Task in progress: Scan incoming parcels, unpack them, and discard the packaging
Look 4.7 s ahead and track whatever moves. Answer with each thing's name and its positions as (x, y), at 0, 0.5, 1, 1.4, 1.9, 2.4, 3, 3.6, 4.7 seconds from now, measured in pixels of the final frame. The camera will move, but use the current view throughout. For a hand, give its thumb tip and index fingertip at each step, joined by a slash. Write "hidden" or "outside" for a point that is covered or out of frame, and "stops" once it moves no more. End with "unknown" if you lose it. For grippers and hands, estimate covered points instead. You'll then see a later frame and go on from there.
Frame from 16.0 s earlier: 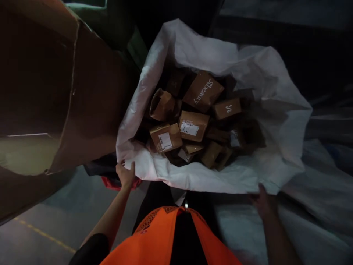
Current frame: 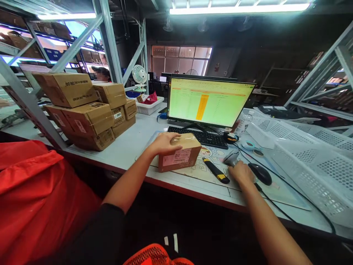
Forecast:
taped cardboard parcel with shipping label: (180, 152) (184, 149) (180, 151) (177, 154) (174, 155) (175, 155) (177, 154) (176, 154) (163, 152)
gray handheld barcode scanner: (234, 161) (218, 182) (224, 160) (228, 163) stops
black and yellow utility knife: (216, 171) (216, 171) (216, 171) (216, 171) (216, 171) (216, 171) (219, 174) (213, 159) (184, 148)
left hand: (182, 146)/(182, 136) (175, 160)/(161, 140) (169, 162)/(160, 141) (165, 163)/(158, 145) (164, 164)/(157, 148) (164, 163)/(158, 147) (165, 164)/(158, 145) (165, 165)/(161, 147) (166, 161)/(171, 139)
right hand: (230, 164)/(238, 164) (232, 195)/(224, 183) (226, 168)/(229, 164) (245, 165)/(248, 162) (224, 147)/(222, 147) (210, 142)/(208, 143) (205, 157)/(208, 156) (207, 148)/(200, 144) (188, 152)/(185, 142)

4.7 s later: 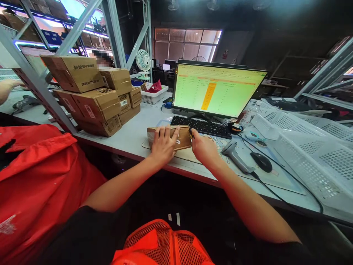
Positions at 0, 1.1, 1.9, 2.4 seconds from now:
taped cardboard parcel with shipping label: (171, 138) (174, 142) (176, 141) (179, 141)
black and yellow utility knife: (191, 135) hidden hidden (211, 155)
left hand: (173, 147)/(179, 126) (162, 147)/(156, 125) (164, 146)/(159, 131) (179, 144)/(176, 135)
right hand: (194, 139)/(192, 130) (213, 134)/(202, 129) (214, 152)/(206, 146) (182, 132)/(180, 124)

